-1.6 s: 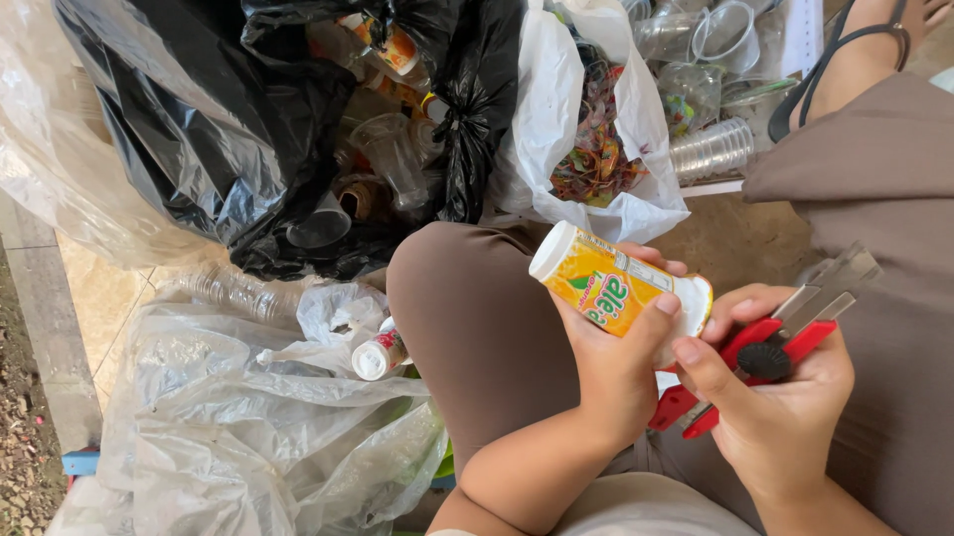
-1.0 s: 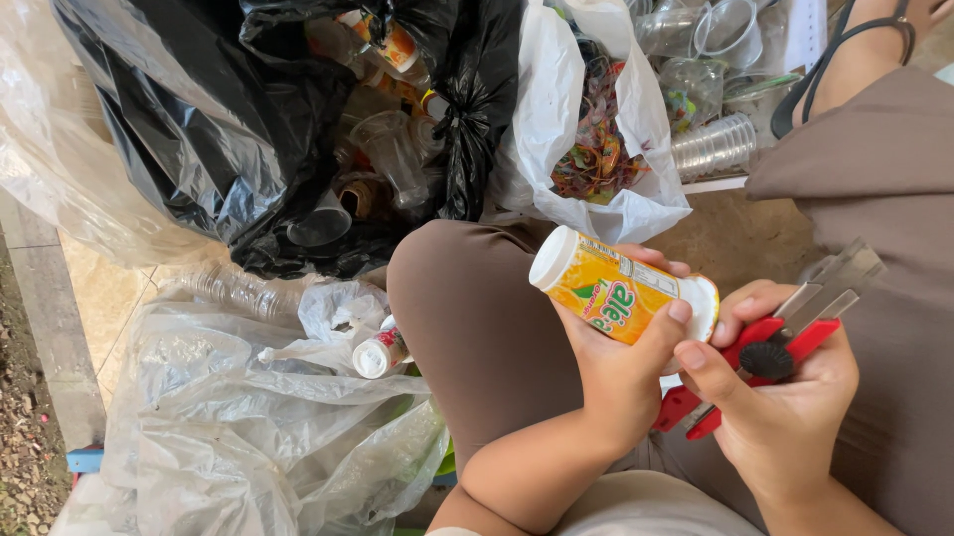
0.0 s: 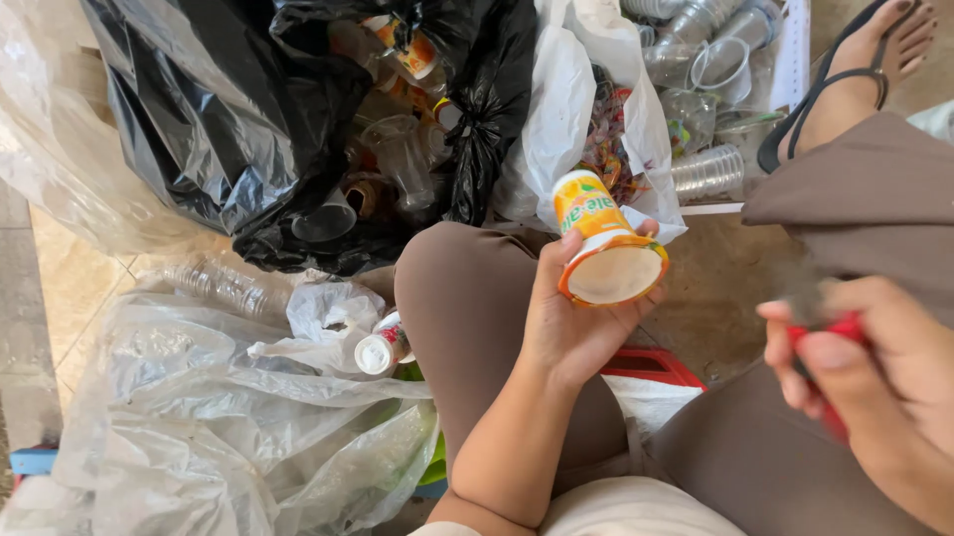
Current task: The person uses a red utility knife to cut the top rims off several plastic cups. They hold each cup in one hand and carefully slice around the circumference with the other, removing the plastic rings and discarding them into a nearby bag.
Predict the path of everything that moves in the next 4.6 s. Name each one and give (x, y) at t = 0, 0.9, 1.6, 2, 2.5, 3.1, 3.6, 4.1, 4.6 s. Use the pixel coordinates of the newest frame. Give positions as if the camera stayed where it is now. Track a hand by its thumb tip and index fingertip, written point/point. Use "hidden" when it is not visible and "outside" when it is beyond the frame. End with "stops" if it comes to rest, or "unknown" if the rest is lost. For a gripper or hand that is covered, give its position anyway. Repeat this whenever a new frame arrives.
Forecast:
orange and white plastic cup: (601, 238) (625, 259) (624, 261) (616, 253) (614, 252) (608, 251) (605, 249) (589, 245) (615, 252)
red utility knives: (823, 342) (689, 210) (697, 207) (685, 210) (688, 208) (685, 207) (766, 238) (699, 192) (651, 200)
left hand: (569, 236)/(628, 214) (584, 223)/(620, 220) (594, 231)/(621, 225) (582, 224)/(609, 220) (586, 223)/(609, 218) (579, 222)/(605, 216) (581, 223)/(600, 216) (553, 223)/(572, 215) (589, 223)/(614, 212)
right hand: (815, 344)/(781, 307) (724, 205)/(669, 196) (719, 207)/(695, 203) (698, 199)/(681, 200) (703, 195)/(691, 203) (704, 189)/(688, 197) (703, 218)/(693, 218) (662, 232)/(677, 176) (632, 234)/(648, 228)

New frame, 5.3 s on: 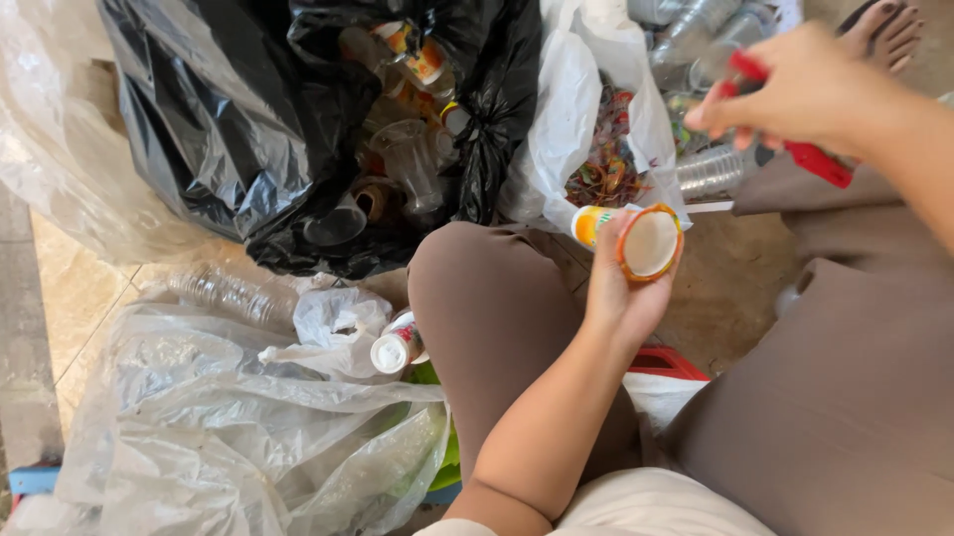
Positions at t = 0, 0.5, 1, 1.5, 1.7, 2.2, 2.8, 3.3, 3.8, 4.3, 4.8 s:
orange and white plastic cup: (630, 238) (643, 146) (657, 77) (629, 84) (637, 86) (637, 78) (623, 88) (633, 89) (626, 100) (614, 101) (620, 94)
red utility knives: (766, 107) (755, 135) (847, 179) (826, 193) (832, 191) (822, 207) (843, 201) (832, 205) (829, 202) (810, 199) (800, 178)
left hand: (621, 217)/(635, 210) (632, 152)/(658, 119) (655, 79)/(671, 16) (632, 82)/(639, 20) (643, 80)/(647, 23) (659, 82)/(653, 46) (651, 101)/(623, 24) (653, 104)/(650, 54) (648, 105)/(626, 63) (629, 105)/(603, 72) (616, 94)/(589, 49)
right hand: (697, 123)/(722, 126) (704, 103)/(716, 131) (823, 119)/(795, 164) (789, 124)/(781, 184) (797, 121)/(794, 182) (785, 153)/(778, 206) (812, 143)/(789, 187) (798, 149)/(776, 192) (794, 150)/(779, 197) (779, 156)/(782, 203) (775, 136)/(769, 176)

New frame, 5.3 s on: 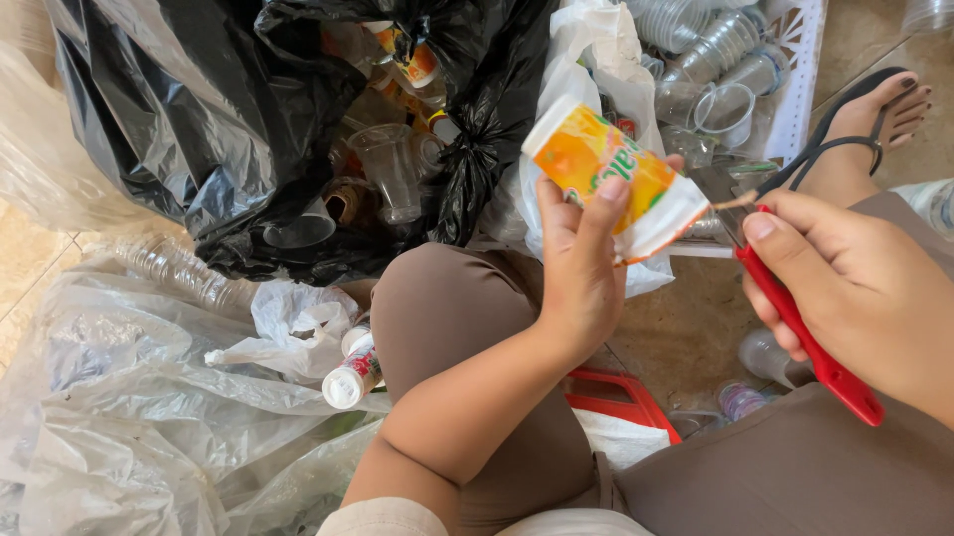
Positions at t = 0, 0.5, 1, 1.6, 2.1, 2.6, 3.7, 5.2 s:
orange and white plastic cup: (613, 177) (595, 174) (596, 182) (602, 190) (602, 183) (598, 179) outside (637, 142)
red utility knives: (787, 305) (785, 304) (777, 303) (776, 301) (757, 304) (748, 287) outside (859, 292)
left hand: (617, 190)/(599, 157) (594, 186)/(582, 160) (589, 187)/(590, 178) (616, 192)/(594, 177) (612, 180)/(574, 137) (585, 189)/(581, 144) outside (648, 163)/(539, 95)
right hand: (763, 228)/(751, 275) (759, 232)/(748, 283) (748, 237)/(740, 287) (747, 238)/(749, 288) (728, 252)/(725, 294) (719, 243)/(706, 276) outside (849, 223)/(823, 269)

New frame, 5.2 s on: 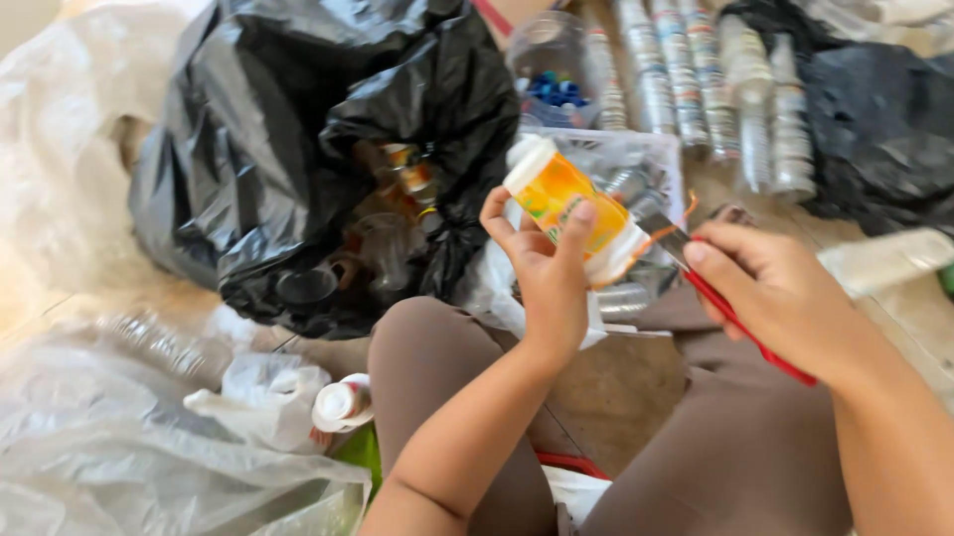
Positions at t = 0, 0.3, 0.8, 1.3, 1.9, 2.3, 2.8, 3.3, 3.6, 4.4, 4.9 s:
orange and white plastic cup: (575, 210) (556, 239) (568, 256) (574, 253) (564, 243) stops
red utility knives: (720, 301) (694, 334) (692, 342) (688, 332) (701, 346) (683, 339) (694, 341) (696, 352) (689, 361) (671, 347) (671, 339)
left hand: (582, 218)/(515, 187) (565, 239)/(516, 195) (580, 252)/(519, 210) (561, 252)/(538, 222) (562, 233)/(539, 213) (570, 241)/(535, 213) (567, 235)/(531, 217) (566, 247)/(531, 190) (567, 245)/(528, 193) (570, 241)/(554, 210) (565, 236)/(539, 210)
right hand: (702, 257)/(698, 291) (675, 283)/(661, 314) (674, 302)/(663, 329) (672, 300)/(661, 320) (677, 300)/(666, 328) (665, 300)/(662, 332) (678, 298)/(666, 327) (674, 312)/(669, 346) (662, 314)/(656, 345) (652, 304)/(642, 332) (652, 297)/(637, 318)

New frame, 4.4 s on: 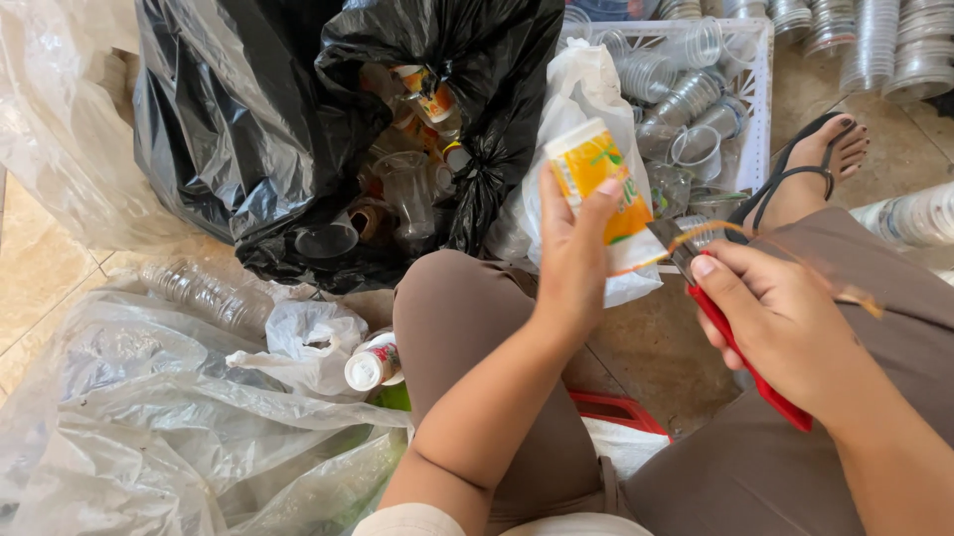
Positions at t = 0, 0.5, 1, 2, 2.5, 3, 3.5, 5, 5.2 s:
orange and white plastic cup: (604, 197) (597, 196) (608, 199) (589, 232) (521, 187) (577, 186) (602, 189) stops
red utility knives: (724, 322) (725, 313) (751, 282) (734, 273) (723, 241) (707, 291) (706, 327) (706, 339) (712, 335)
left hand: (605, 192)/(587, 149) (599, 187)/(567, 150) (614, 200)/(547, 144) (594, 236)/(505, 197) (487, 172)/(498, 165) (548, 173)/(595, 150) (600, 199)/(575, 132) (614, 197)/(548, 112) (610, 199)/(541, 109)
right hand: (705, 269)/(688, 301) (706, 262)/(684, 284) (710, 248)/(700, 244) (681, 274)/(688, 281) (678, 236)/(681, 243) (710, 236)/(683, 227) (699, 271)/(680, 285) (692, 282)/(676, 298) (697, 282)/(679, 294)

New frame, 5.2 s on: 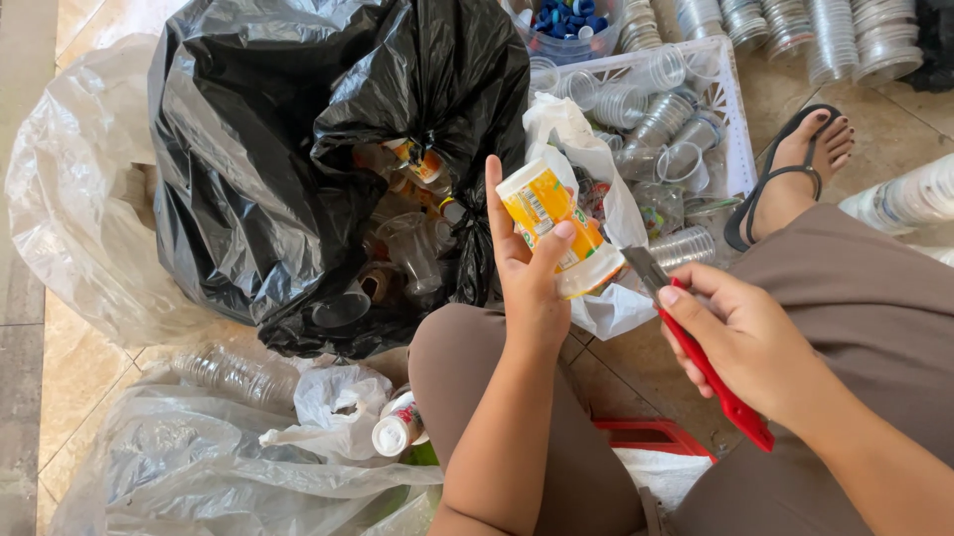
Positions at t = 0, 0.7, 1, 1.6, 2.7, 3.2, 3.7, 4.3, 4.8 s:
orange and white plastic cup: (558, 226) (558, 225) (555, 225) (553, 227) (571, 219) (561, 225) (549, 221) (608, 241) (608, 212)
red utility knives: (695, 347) (692, 345) (692, 349) (674, 339) (709, 340) (706, 343) (691, 346) (711, 287) (835, 320)
left hand: (569, 235)/(493, 164) (571, 240)/(497, 156) (569, 239)/(495, 157) (564, 232)/(490, 166) (564, 221)/(513, 189) (560, 221)/(499, 171) (547, 217)/(483, 174) (602, 232)/(568, 182) (598, 219)/(584, 197)
right hand: (670, 298)/(656, 311) (664, 294)/(655, 313) (661, 299)/(657, 320) (650, 293)/(635, 305) (676, 278)/(668, 298) (670, 282)/(666, 302) (657, 297)/(647, 310) (658, 271)/(664, 267) (682, 218)/(699, 219)

